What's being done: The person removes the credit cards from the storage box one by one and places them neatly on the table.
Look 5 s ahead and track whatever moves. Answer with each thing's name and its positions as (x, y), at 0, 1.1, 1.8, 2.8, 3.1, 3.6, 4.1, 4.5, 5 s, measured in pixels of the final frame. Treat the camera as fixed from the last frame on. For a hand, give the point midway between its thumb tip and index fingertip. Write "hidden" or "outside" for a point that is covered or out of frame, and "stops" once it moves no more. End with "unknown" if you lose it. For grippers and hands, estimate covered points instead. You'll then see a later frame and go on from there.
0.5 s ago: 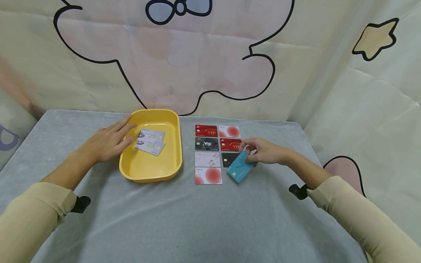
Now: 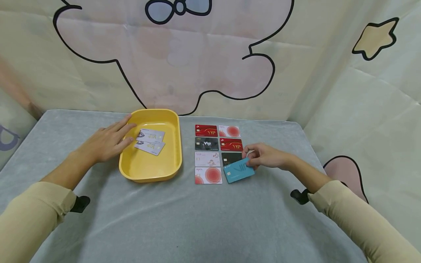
right hand: (247, 163) (248, 171) (248, 170) (246, 165) (245, 162) (227, 134) (191, 119) (172, 119) (159, 123)

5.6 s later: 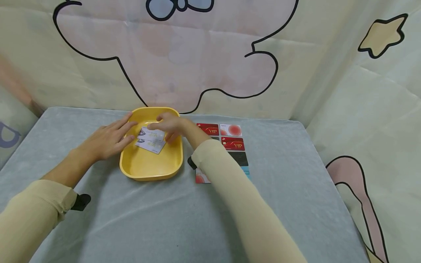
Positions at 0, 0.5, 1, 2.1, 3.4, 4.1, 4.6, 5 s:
silver VIP card with diamond: (152, 134) (151, 135) (147, 137) (144, 139) (147, 136) (160, 119) (179, 121) (198, 125)
right hand: (154, 123) (152, 125) (147, 127) (146, 135) (155, 133) (169, 118) (183, 114) (199, 120)

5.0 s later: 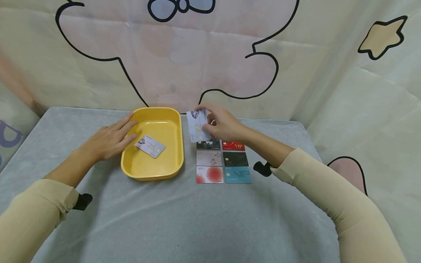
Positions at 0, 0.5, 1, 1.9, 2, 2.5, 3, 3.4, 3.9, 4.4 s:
silver VIP card with diamond: (199, 126) (213, 138) (217, 149) (211, 177) (211, 179) (213, 190) (213, 193) (213, 193) (212, 194) (207, 197)
right hand: (199, 120) (213, 131) (213, 140) (214, 170) (215, 172) (218, 185) (218, 191) (217, 191) (217, 189) (215, 171)

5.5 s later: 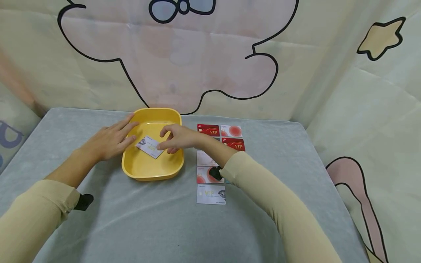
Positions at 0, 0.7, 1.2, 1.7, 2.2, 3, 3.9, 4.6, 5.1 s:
silver VIP card with diamond: (151, 147) (151, 147) (150, 147) (148, 146) (147, 146) (146, 147) hidden (151, 136) (165, 129)
right hand: (161, 143) (154, 142) (151, 139) stops

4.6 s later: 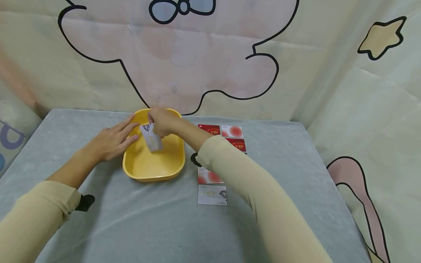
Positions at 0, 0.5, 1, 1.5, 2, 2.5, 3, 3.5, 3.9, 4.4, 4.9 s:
silver VIP card with diamond: (152, 137) (165, 129) (187, 131) (209, 137) (225, 157) (238, 176) (242, 184) (243, 191) stops
right hand: (157, 128) (170, 121) (188, 119) (211, 126) (228, 150) (243, 169) (249, 177) (252, 187) (252, 190) stops

